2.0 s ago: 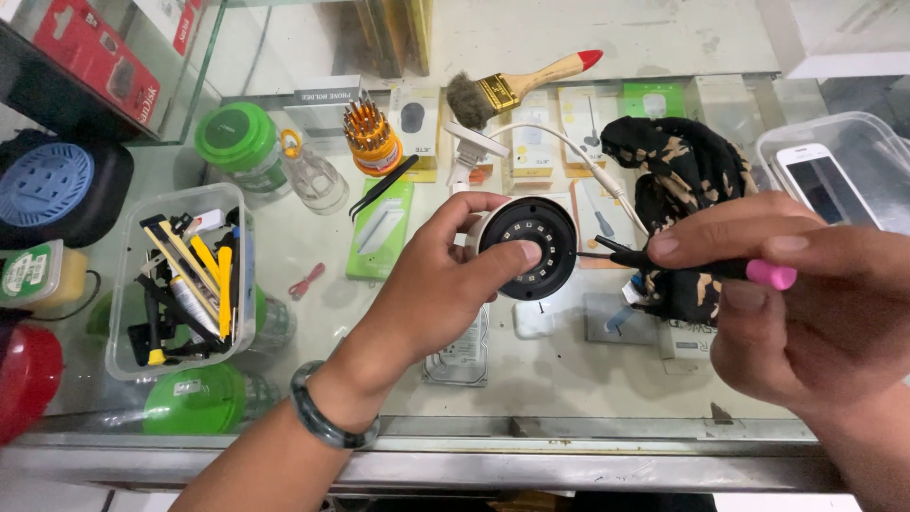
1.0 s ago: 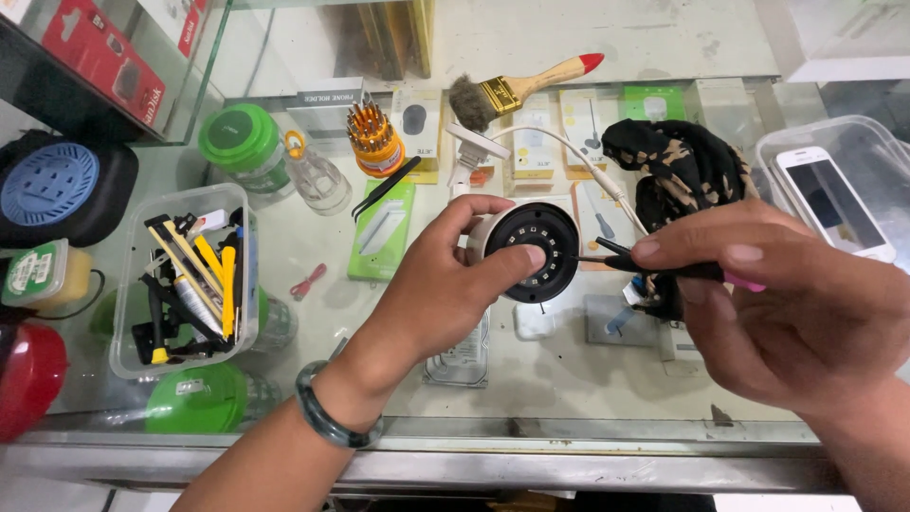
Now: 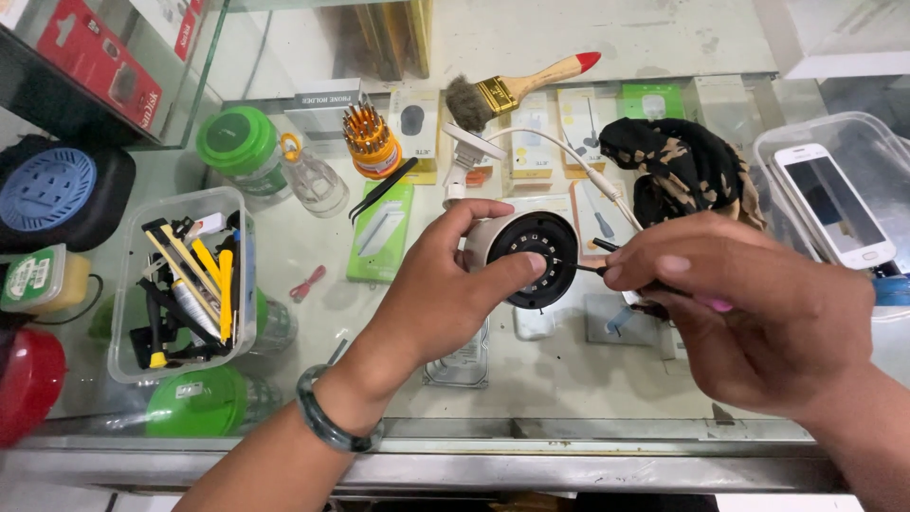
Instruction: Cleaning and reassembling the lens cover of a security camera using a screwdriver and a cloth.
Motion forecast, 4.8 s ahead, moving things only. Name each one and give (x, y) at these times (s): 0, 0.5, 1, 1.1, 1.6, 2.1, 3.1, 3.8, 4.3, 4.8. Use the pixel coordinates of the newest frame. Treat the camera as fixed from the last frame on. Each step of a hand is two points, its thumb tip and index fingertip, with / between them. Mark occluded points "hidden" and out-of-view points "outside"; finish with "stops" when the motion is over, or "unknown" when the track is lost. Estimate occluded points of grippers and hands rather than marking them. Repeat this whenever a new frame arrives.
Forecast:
white security camera: (493, 242) (492, 239) (495, 236) (494, 233) (500, 224) (507, 221) (509, 228) (516, 234) (512, 232) (505, 223)
black screwdriver with pink cap: (647, 283) (615, 282) (647, 284) (654, 275) (628, 275) (639, 273) (642, 316) (662, 299) (653, 279) (722, 222)
left hand: (535, 258)/(517, 220) (533, 255)/(514, 218) (534, 254)/(515, 216) (532, 252)/(514, 213) (534, 252)/(515, 200) (527, 257)/(509, 162) (564, 280)/(519, 205) (566, 281)/(524, 214) (562, 277)/(526, 216) (555, 268)/(521, 204)
right hand: (682, 275)/(665, 262) (687, 294)/(639, 294) (663, 283)/(669, 276) (652, 285)/(688, 257) (681, 295)/(652, 277) (636, 291)/(678, 294) (605, 326)/(652, 304) (621, 298)/(645, 290) (617, 286)/(628, 266) (695, 221)/(671, 186)

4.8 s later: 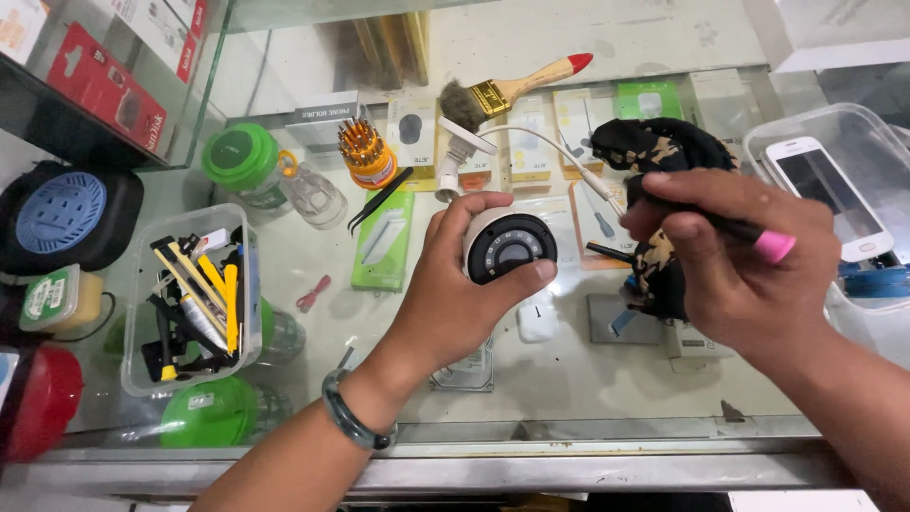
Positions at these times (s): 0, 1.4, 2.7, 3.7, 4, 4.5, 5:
white security camera: (496, 225) (518, 237) (528, 242) (259, 154) (263, 221) (470, 219) (479, 231)
round black lens cover: (512, 252) (559, 256) (560, 261) (175, 184) (151, 220) (461, 257) (495, 263)
black screwdriver with pink cap: (704, 216) (657, 199) (697, 166) (625, 137) (571, 152) stops
left hand: (546, 267)/(512, 206) (529, 266)/(514, 216) (536, 276)/(528, 207) (150, 185)/(234, 75) (122, 191)/(297, 186) (455, 234)/(499, 206) (485, 248)/(512, 213)
right hand: (677, 216)/(654, 183) (559, 310)/(626, 259) (693, 173)/(664, 145) (622, 191)/(604, 168) (581, 203)/(557, 183) (593, 197)/(560, 187) (613, 206)/(568, 170)

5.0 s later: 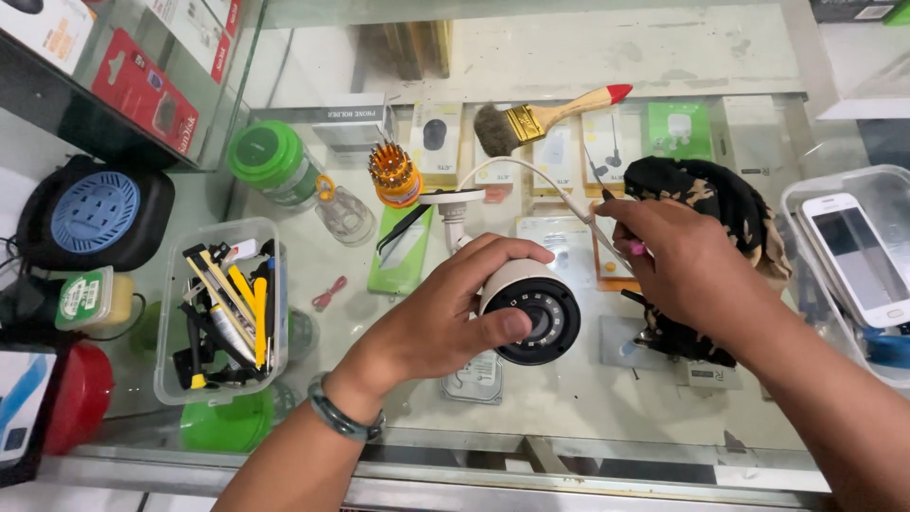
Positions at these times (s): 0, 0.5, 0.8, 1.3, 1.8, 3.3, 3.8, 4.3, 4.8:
white security camera: (519, 286) (517, 282) (516, 279) (523, 281) (533, 287) (514, 275) (520, 278) (524, 273) (537, 277)
round black lens cover: (533, 319) (532, 314) (533, 307) (552, 307) (549, 319) (559, 284) (562, 283) (570, 276) (587, 285)
left hand: (530, 315)/(549, 262) (511, 302)/(550, 259) (506, 293)/(542, 252) (559, 372)/(528, 251) (558, 389)/(558, 248) (543, 349)/(539, 236) (547, 343)/(540, 242) (550, 329)/(538, 229) (559, 327)/(543, 236)
right hand: (642, 249)/(602, 211) (657, 288)/(605, 283) (617, 335)/(584, 321) (604, 355)/(580, 332) (600, 366)/(561, 341) (545, 340)/(556, 266) (560, 329)/(565, 270) (569, 337)/(588, 298) (567, 324)/(593, 246)

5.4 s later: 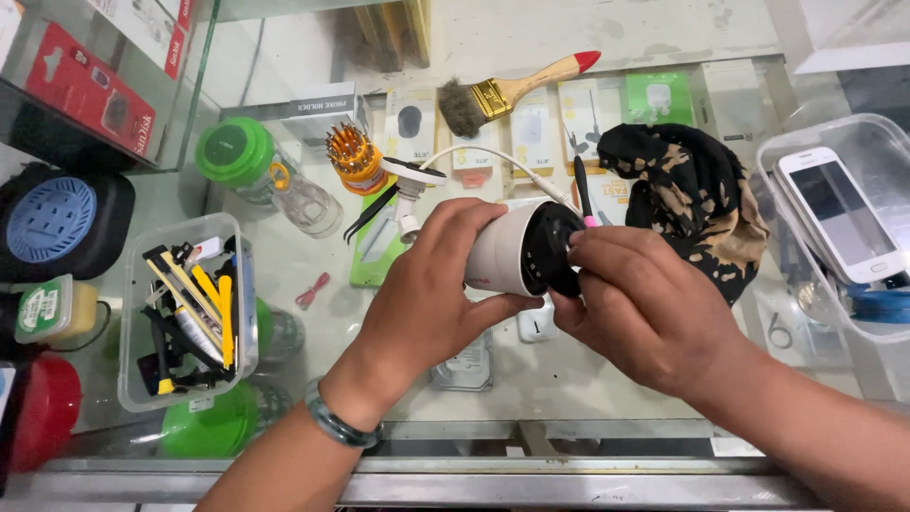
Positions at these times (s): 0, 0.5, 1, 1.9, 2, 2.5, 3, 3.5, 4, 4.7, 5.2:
white security camera: (505, 252) (508, 242) (507, 249) (511, 254) (512, 256) (508, 249) (509, 258) (512, 275) (526, 285) (531, 294) (536, 292)
round black lens cover: (562, 250) (649, 221) (591, 312) (594, 284) (591, 277) (647, 278) (664, 258) (621, 279) (609, 319) (638, 336) (609, 333)
left hand: (536, 302)/(501, 211) (532, 303)/(501, 201) (518, 295)/(504, 203) (525, 307)/(515, 206) (527, 312)/(517, 206) (530, 313)/(509, 200) (532, 332)/(516, 201) (539, 348)/(527, 214) (539, 337)/(533, 232) (540, 339)/(536, 240) (544, 340)/(541, 243)
right hand: (558, 297)/(591, 283) (623, 264)/(687, 242) (558, 346)/(525, 313) (559, 352)/(613, 268) (559, 340)/(612, 256) (638, 349)/(673, 218) (668, 340)/(685, 184) (636, 327)/(659, 219) (635, 326)/(645, 307) (647, 373)/(688, 306) (612, 352)/(646, 298)

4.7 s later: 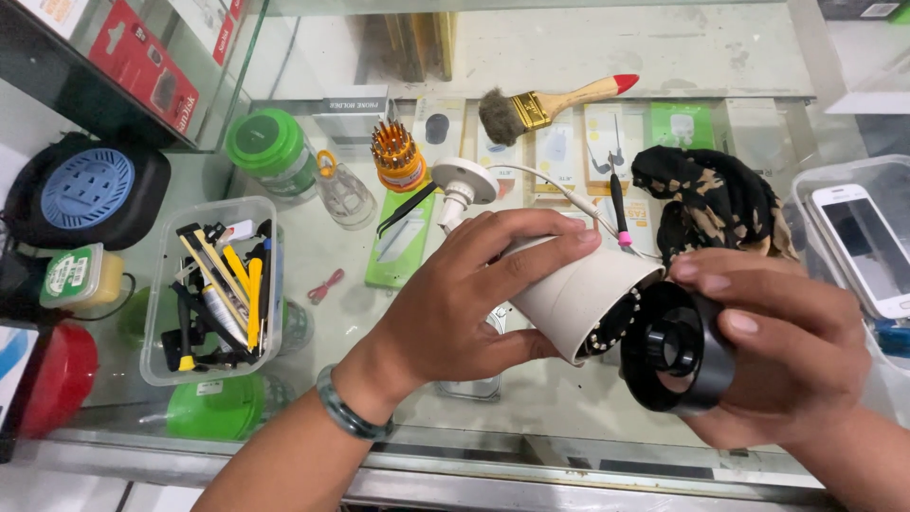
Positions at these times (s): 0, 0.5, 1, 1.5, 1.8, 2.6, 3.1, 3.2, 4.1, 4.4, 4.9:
white security camera: (576, 297) (580, 296) (580, 297) (577, 295) (577, 298) (567, 291) (562, 289) (562, 289) (553, 281) stops
round black lens cover: (675, 348) (646, 343) (621, 337) (615, 335) (613, 338) (598, 323) (607, 310) (608, 309) (609, 288) (616, 281) (606, 263)
left hand: (580, 342)/(588, 244) (582, 344)/(591, 247) (576, 335)/(594, 248) (576, 336)/(592, 251) (573, 335)/(592, 253) (565, 323)/(589, 246) (571, 347)/(588, 239) (571, 352)/(589, 239) (569, 354)/(575, 229) (573, 349)/(566, 232) (581, 320)/(566, 251)
right hand: (681, 386)/(731, 321) (646, 363)/(689, 311) (622, 353)/(657, 302) (611, 353)/(655, 295) (610, 358)/(651, 300) (599, 345)/(629, 283) (598, 347)/(636, 265) (602, 346)/(638, 262) (618, 352)/(642, 247) (632, 343)/(641, 256) (635, 310)/(639, 272)

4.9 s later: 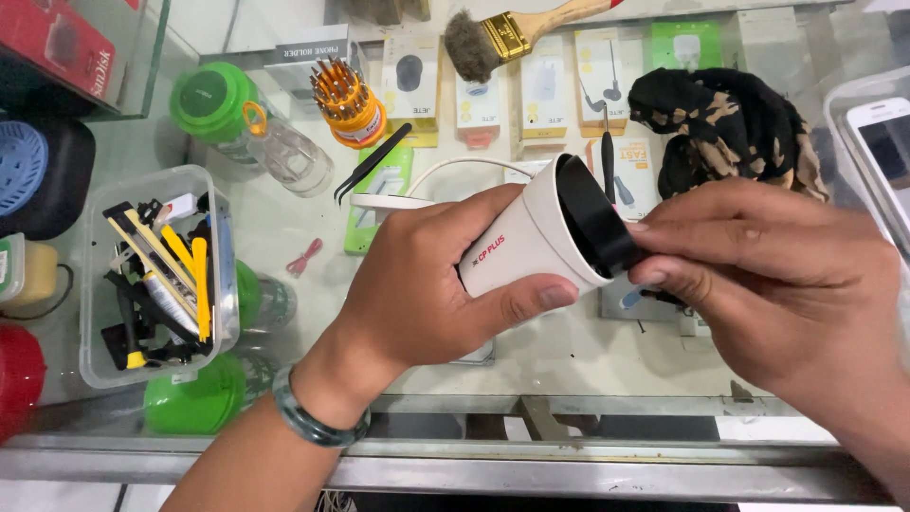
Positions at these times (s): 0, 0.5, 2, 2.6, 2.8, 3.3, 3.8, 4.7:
white security camera: (526, 242) (528, 245) (530, 230) (547, 232) (540, 221) (537, 218) (541, 211) (493, 193)
round black lens cover: (597, 218) (604, 212) (569, 254) (561, 274) (554, 271) (547, 269) (552, 262) (514, 232)
left hand: (565, 293)/(547, 207) (566, 283)/(525, 260) (541, 302)/(553, 182) (530, 299)/(569, 186) (530, 284)/(550, 163) (550, 283)/(527, 145) (566, 307)/(514, 136) (527, 251)/(461, 113)
right hand: (632, 272)/(637, 227) (641, 256)/(638, 227) (594, 328)/(600, 283) (585, 279)/(563, 196) (583, 274)/(567, 194) (574, 276)/(566, 200) (583, 263)/(575, 191) (627, 245)/(634, 212)

